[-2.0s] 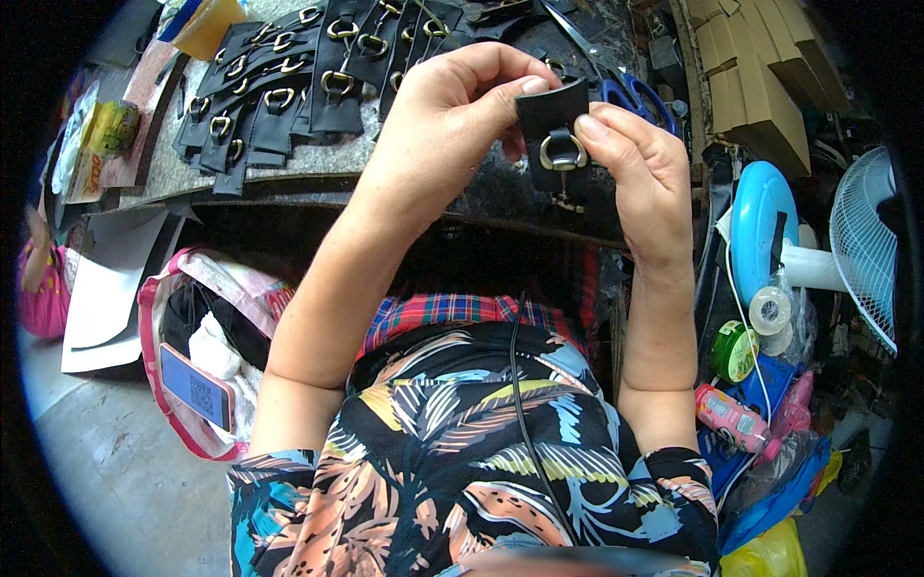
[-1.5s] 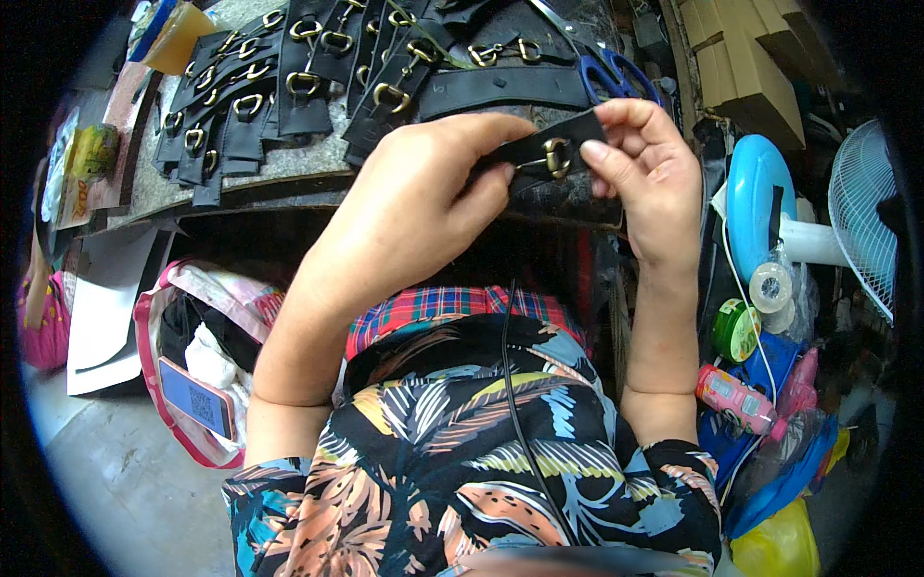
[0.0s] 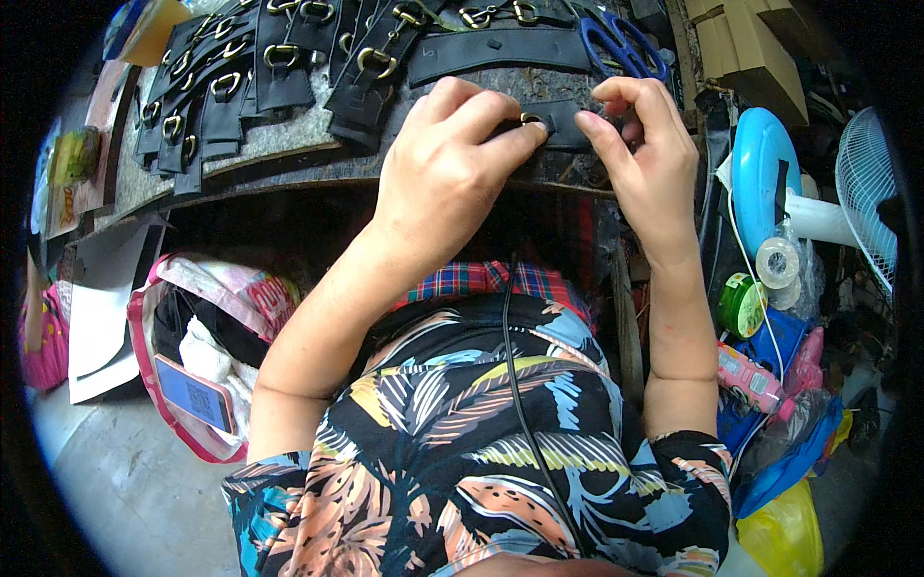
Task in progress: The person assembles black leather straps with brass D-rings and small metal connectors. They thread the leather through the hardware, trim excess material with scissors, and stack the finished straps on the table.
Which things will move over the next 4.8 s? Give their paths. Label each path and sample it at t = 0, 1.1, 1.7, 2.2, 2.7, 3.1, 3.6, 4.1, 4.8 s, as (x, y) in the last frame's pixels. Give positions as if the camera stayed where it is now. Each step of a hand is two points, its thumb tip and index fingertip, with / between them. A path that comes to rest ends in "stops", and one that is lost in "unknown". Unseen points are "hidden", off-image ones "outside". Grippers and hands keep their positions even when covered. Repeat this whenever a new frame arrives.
black leather strap with brass horsebit: (517, 124) (499, 127) (485, 128) (484, 130) (499, 125) (503, 124) (512, 123) (513, 124) (494, 124)
left hand: (510, 149)/(540, 121) (423, 164)/(409, 127) (403, 162)/(414, 132) (394, 152)/(401, 102) (425, 179)/(453, 133) (487, 176)/(515, 130) (522, 143)/(531, 123) (514, 152)/(531, 123) (471, 189)/(499, 126)
right hand: (574, 121)/(588, 114) (526, 133)/(527, 94) (461, 141)/(457, 121) (459, 144)/(457, 122) (575, 127)/(569, 111) (591, 136)/(592, 117) (570, 123)/(591, 121) (575, 119)/(593, 116) (559, 147)/(554, 117)

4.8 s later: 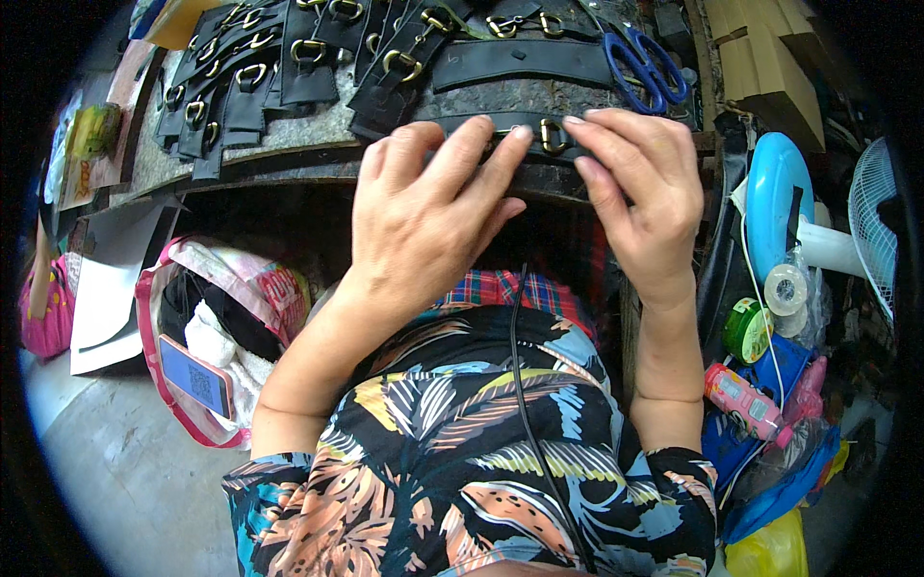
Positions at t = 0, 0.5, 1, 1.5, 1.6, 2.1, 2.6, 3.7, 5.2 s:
black leather strap with brass horsebit: (514, 134) (514, 134) (540, 155) (528, 146) (522, 144) (543, 146) (540, 133) (521, 128) (521, 128)
plain black leather strip: (520, 59) (520, 59) (520, 59) (520, 59) (520, 59) (520, 59) (520, 59) (496, 63) (533, 67)
left hand: (488, 197)/(519, 136) (449, 157)/(448, 96) (459, 159)/(466, 119) (436, 143)/(454, 107) (434, 142)/(450, 108) (436, 145)/(459, 110) (464, 137)/(471, 99) (412, 108)/(428, 69) (462, 74)/(464, 44)
right hand: (577, 161)/(574, 131) (588, 145)/(592, 114) (631, 152)/(645, 108) (630, 160)/(646, 111) (628, 157)/(642, 117) (628, 152)/(638, 121) (529, 161)/(526, 121) (531, 58)/(534, 51) (591, 77)/(596, 59)

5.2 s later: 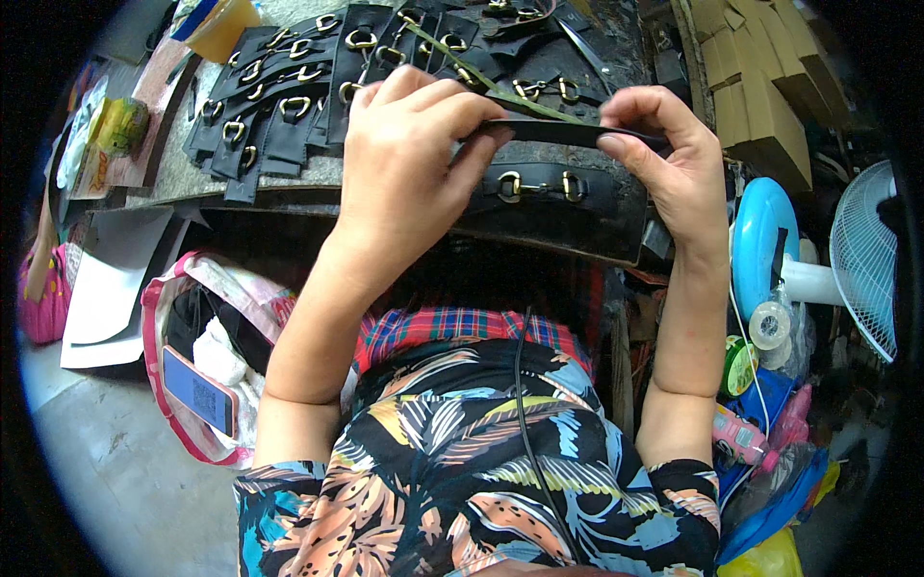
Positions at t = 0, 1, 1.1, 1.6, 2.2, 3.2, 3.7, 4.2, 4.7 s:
plain black leather strip: (552, 131) (559, 171) (557, 173) (542, 175) (542, 153) (542, 153) (542, 153) (548, 138) (543, 141)
brass horsebit with leather tabs: (547, 88) (547, 88) (547, 88) (548, 86) (584, 124) (531, 132) (536, 149) (546, 138) (543, 145)
left hand: (491, 134)/(495, 107) (487, 183)/(494, 183) (489, 194)/(491, 188) (485, 193)/(484, 185) (572, 153)/(577, 93) (486, 163)/(501, 143) (474, 166)/(497, 151) (491, 153)/(504, 140) (461, 146)/(462, 139)
right hand: (601, 145)/(606, 127) (634, 157)/(628, 175) (632, 158)/(627, 177) (575, 94)/(586, 78) (630, 112)/(613, 90) (586, 153)/(595, 137) (599, 178)/(601, 153) (612, 164)/(613, 153) (610, 157)/(617, 143)

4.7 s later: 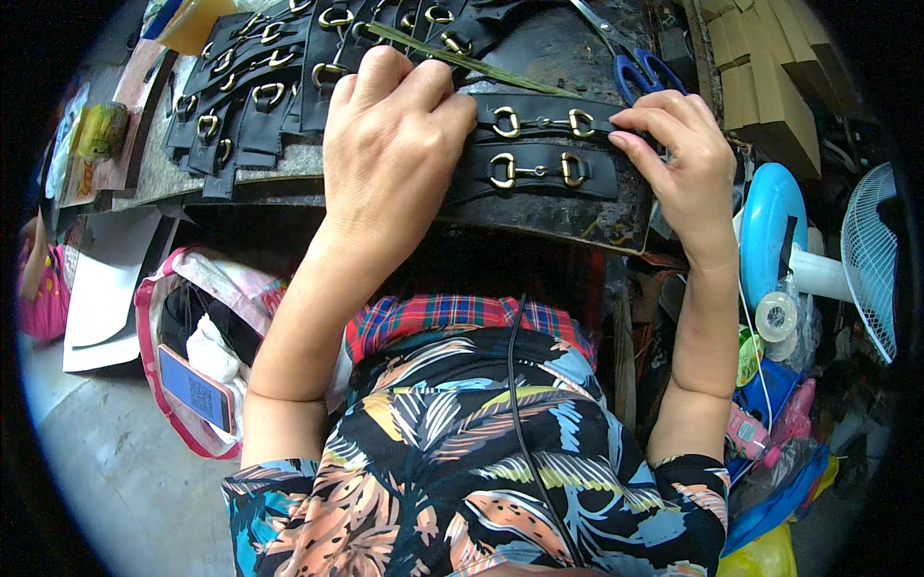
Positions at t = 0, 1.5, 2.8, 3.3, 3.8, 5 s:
brass horsebit with leather tabs: (541, 123) (553, 117) (554, 117) (554, 117) (553, 111) (565, 117)
left hand: (451, 125)/(452, 117) (512, 190)/(529, 142) (491, 198)/(523, 173) (490, 190)/(513, 168) (531, 131)/(564, 85) (487, 108)/(474, 103)
right hand: (616, 136)/(623, 121) (624, 135)/(630, 116) (561, 203)/(569, 169) (589, 174)/(599, 144) (617, 123)/(629, 114) (628, 128)/(626, 109)

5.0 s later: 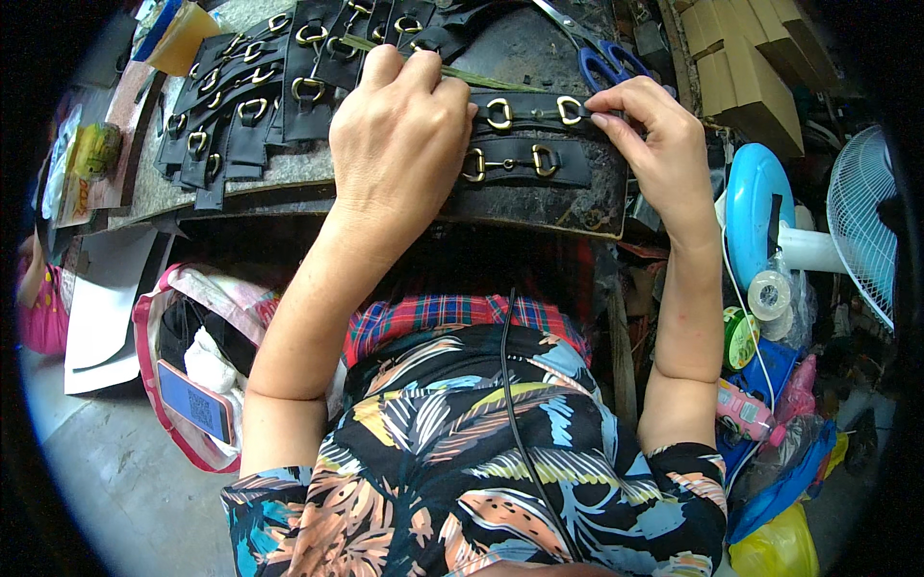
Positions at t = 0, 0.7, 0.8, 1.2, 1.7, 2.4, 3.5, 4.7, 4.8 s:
plain black leather strip: (528, 111) (528, 111) (528, 111) (528, 111) (524, 108) (506, 111) stops
left hand: (458, 110)/(445, 106) (463, 122)/(466, 100) (477, 151)/(486, 115) (482, 165)/(485, 126) (510, 200)/(503, 134) (485, 170)/(485, 136) (491, 171)/(489, 128) (451, 120)/(447, 100) (460, 126)/(456, 107)
right hand: (598, 118)/(594, 99) (600, 126)/(597, 111) (602, 131)/(600, 112) (577, 150)/(577, 124) (578, 159)/(576, 134) (574, 155)/(569, 135) (542, 182)/(535, 160) (496, 116)/(500, 100) (496, 115)/(499, 99)

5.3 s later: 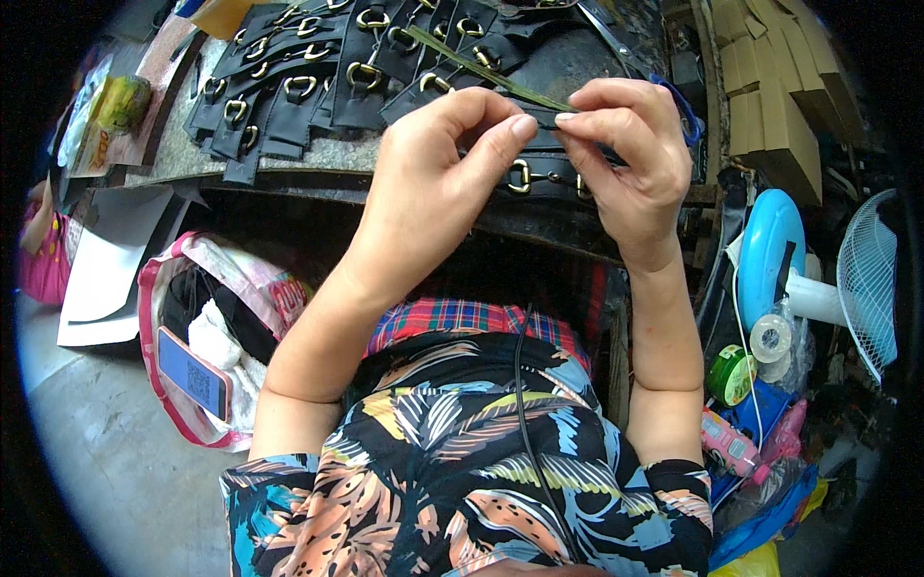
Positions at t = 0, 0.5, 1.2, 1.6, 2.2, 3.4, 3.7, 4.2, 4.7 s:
brass horsebit with leather tabs: (556, 125) (554, 147) (552, 143) (552, 151) (549, 145) (566, 132) stops
blue-handled scissors: (645, 84) (645, 84) (688, 197) (661, 229) (679, 133) (643, 83) stops
left hand: (528, 129)/(518, 134) (538, 133)/(542, 134) (542, 131)/(546, 132) (546, 130)/(548, 135) (535, 137)/(537, 139) (505, 118)/(488, 117) (497, 123)/(491, 115) (513, 142)/(528, 129) (542, 145)/(545, 128)
right hand: (556, 130)/(566, 123) (615, 122)/(621, 94) (685, 237)/(701, 196) (660, 280)/(699, 232) (682, 152)/(701, 142) (605, 132)/(611, 125) (615, 129)/(626, 115) (578, 143)/(586, 131) (605, 150)/(603, 121)

